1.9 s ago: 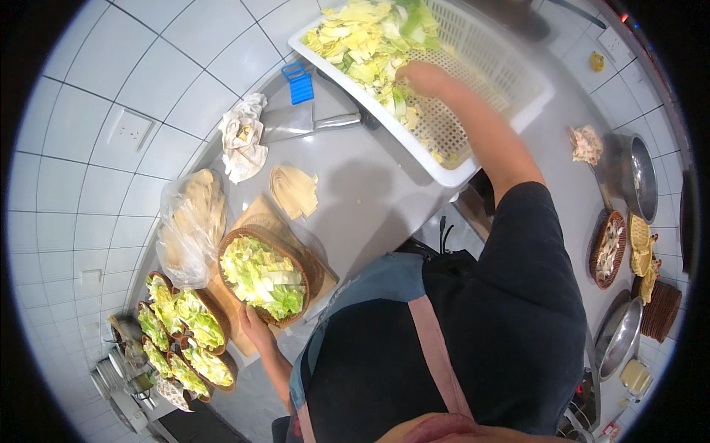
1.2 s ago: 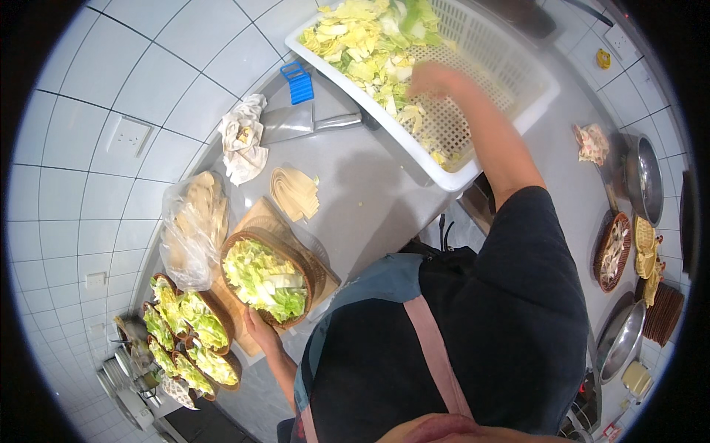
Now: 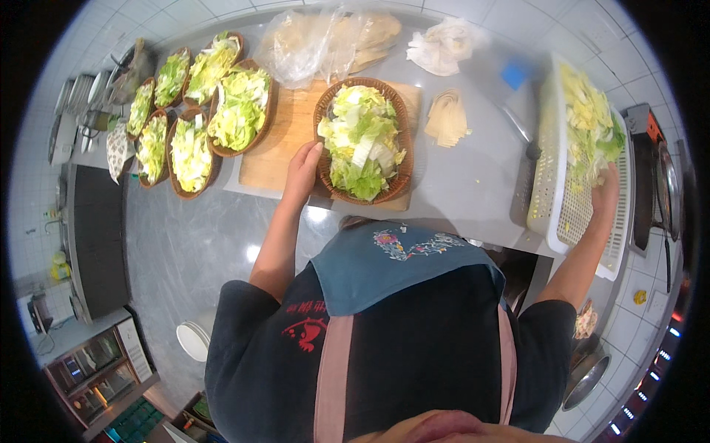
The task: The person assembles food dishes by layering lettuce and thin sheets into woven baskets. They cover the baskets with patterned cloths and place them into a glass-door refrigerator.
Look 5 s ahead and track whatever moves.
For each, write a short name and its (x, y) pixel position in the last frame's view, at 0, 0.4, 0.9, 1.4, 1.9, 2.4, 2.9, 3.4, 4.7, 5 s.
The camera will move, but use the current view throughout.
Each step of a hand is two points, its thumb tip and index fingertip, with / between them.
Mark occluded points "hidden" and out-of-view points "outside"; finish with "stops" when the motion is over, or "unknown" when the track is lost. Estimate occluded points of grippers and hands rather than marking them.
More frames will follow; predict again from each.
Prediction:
handful of pale lettuce leaves: (597, 177) (594, 164) (364, 95) (361, 101) (363, 101) (364, 104) (364, 106) (365, 107) (358, 94) (358, 94)
beige tofu skin strip: hidden hidden hidden hidden hidden hidden hidden hidden (464, 98) (364, 140)
left hand: (319, 145)/(322, 143) (305, 138)/(307, 133) (340, 100)/(353, 85) (329, 112)/(325, 102) (332, 105)/(336, 97) (330, 114)/(332, 105) (335, 121)/(337, 111) (335, 121)/(337, 112) (317, 100)/(318, 93) (366, 97)/(376, 90)
right hand: (600, 167)/(601, 153) (603, 151)/(602, 140) (388, 100)/(376, 83) (393, 110)/(392, 92) (391, 104)/(389, 96) (393, 112)/(394, 108) (390, 115)/(393, 110) (388, 119)/(394, 121) (461, 86)/(461, 84) (399, 118)/(394, 108)

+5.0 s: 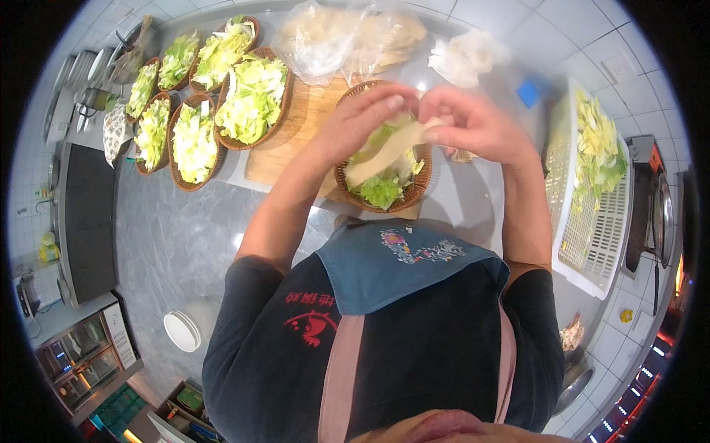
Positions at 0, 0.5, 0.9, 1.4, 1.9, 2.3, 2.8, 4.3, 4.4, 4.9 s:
beige tofu skin strip: (388, 150) (386, 115) stops
beige tofu skin strip: hidden hidden hidden hidden (468, 134) (480, 130) (483, 137) (389, 134) stops
left hand: (398, 107)/(406, 100) (347, 116)/(348, 114) (341, 118)/(339, 111) (343, 122)/(342, 116) (340, 123)/(342, 118) (343, 123)/(342, 112) (356, 114)/(354, 95) (335, 134)/(336, 124) (334, 139)/(335, 130) (339, 143)/(337, 135)
right hand: (433, 135)/(428, 123) (431, 117)/(428, 109) (423, 125)/(420, 118) (438, 108)/(436, 107) (463, 115)/(466, 117) (485, 114)/(489, 114) (487, 131)/(492, 129) (420, 141)/(420, 132) (436, 131)/(436, 122) (482, 146)/(483, 147)

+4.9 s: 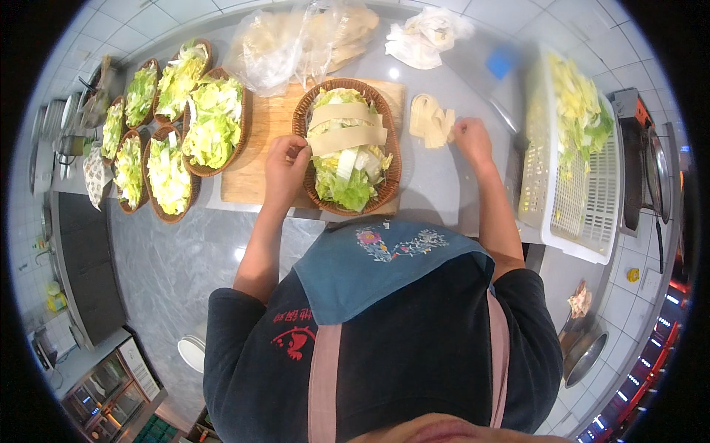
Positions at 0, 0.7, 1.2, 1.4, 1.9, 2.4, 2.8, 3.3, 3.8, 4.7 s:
beige tofu skin strip: (448, 124) (351, 188) (342, 164) (342, 165) (343, 165) (352, 165) (340, 172) stops
beige tofu skin strip: hidden hidden hidden hidden hidden (437, 118) (439, 106) (451, 106) (382, 99) (368, 137)
left hand: (306, 150)/(302, 143) (351, 183)/(349, 179) (308, 164)/(306, 160) (309, 163)/(301, 155) (310, 162)/(298, 153) (309, 169)/(294, 160) (272, 152)/(263, 149) (308, 118)/(301, 103) (396, 74)/(411, 102) (336, 96)/(337, 83)
right hand: (456, 126)/(458, 126) (387, 182)/(378, 168) (392, 154)/(388, 141) (393, 153)/(394, 138) (391, 157)/(392, 150) (437, 108)/(442, 107) (449, 99)/(454, 102) (466, 93)/(470, 94) (407, 84)/(408, 87) (399, 177)/(403, 170)

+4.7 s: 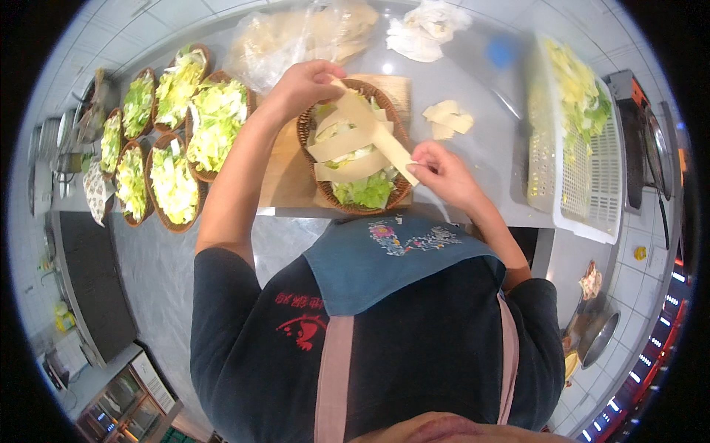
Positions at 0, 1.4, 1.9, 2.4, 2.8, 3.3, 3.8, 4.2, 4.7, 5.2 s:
beige tofu skin strip: hidden (445, 119) (430, 110) (343, 152) (341, 160) stops
beige tofu skin strip: hidden hidden hidden hidden hidden hidden hidden (442, 112) (448, 124) (382, 153)
left hand: (342, 93)/(340, 80) (380, 109)/(377, 95) (388, 101)/(388, 89) (319, 119)/(321, 114) (310, 118)/(312, 114) (309, 115)/(302, 100) (296, 128)/(286, 117) (303, 135)/(293, 123) (344, 119)/(344, 108) (375, 189)/(378, 185)
right hand: (410, 170)/(414, 163) (448, 120)/(451, 115) (437, 108)/(437, 106) (387, 177)/(381, 174) (384, 191)/(393, 198) (426, 136)/(422, 135) (444, 108)/(448, 107) (446, 109)/(451, 109) (456, 115)/(446, 105) (414, 109)/(403, 97)

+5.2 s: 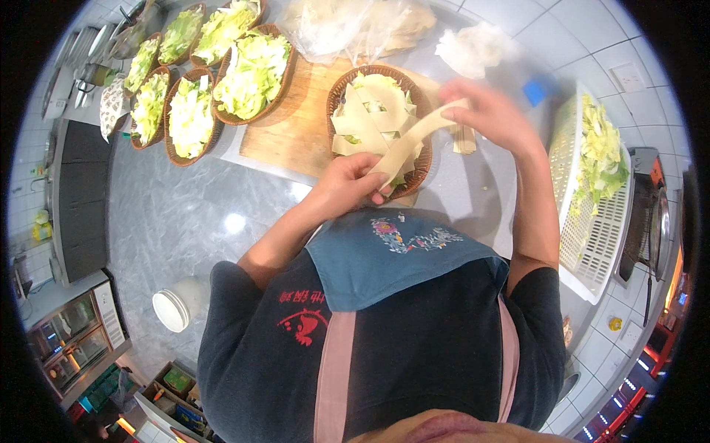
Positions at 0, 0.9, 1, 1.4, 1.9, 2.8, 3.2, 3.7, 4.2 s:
beige tofu skin strip: (410, 140) (392, 133) stops
beige tofu skin strip: hidden hidden hidden (465, 107) (389, 149) (367, 111) stops
beige tofu skin strip: hidden hidden hidden hidden hidden hidden (460, 122) (471, 123) (483, 121)
left hand: (388, 176)/(392, 174) (357, 173)/(350, 184) (363, 171)/(358, 179) (378, 162)/(376, 153) (365, 169)/(362, 171) (340, 160)/(332, 159) (341, 159)/(333, 159) (324, 140)/(319, 139) (333, 136)/(330, 132)
right hand: (450, 113)/(442, 99) (469, 97)/(471, 99) (470, 96)/(470, 97) (458, 90)/(456, 95) (418, 137)/(411, 134) (435, 65)/(437, 58) (464, 111)/(465, 113) (482, 119)/(482, 123) (498, 115)/(496, 116)

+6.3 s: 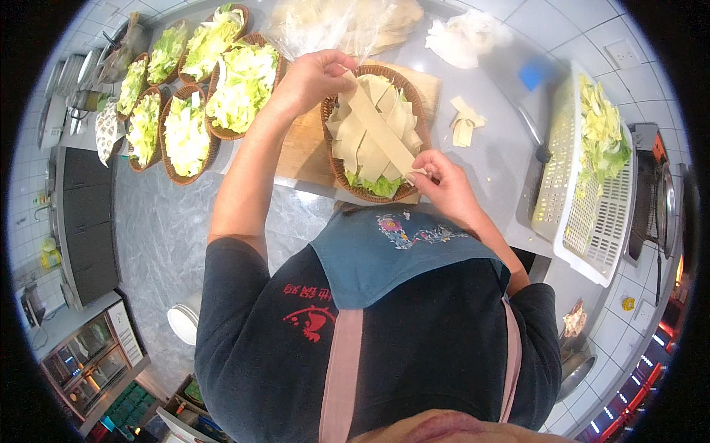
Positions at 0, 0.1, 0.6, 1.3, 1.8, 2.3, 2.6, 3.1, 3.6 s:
yellow and white patterned cloth: (466, 39) (466, 39) (466, 39) (466, 39) (466, 39) (519, 28) (522, 34) (472, 69) outside
left hand: (351, 85)/(352, 69) (352, 84)/(353, 69) (346, 80)/(341, 62) (321, 121)/(325, 116) (321, 124)/(320, 116) (312, 115)/(311, 109) (328, 49)/(326, 39) (469, 1)/(461, 6) unknown
right hand: (411, 176)/(416, 168) (411, 176)/(417, 166) (414, 180)/(421, 172) (421, 163)/(429, 167) (462, 76)/(457, 69) (535, 13)/(534, 11) (547, 11)/(540, 11) (489, 4)/(512, 19) outside

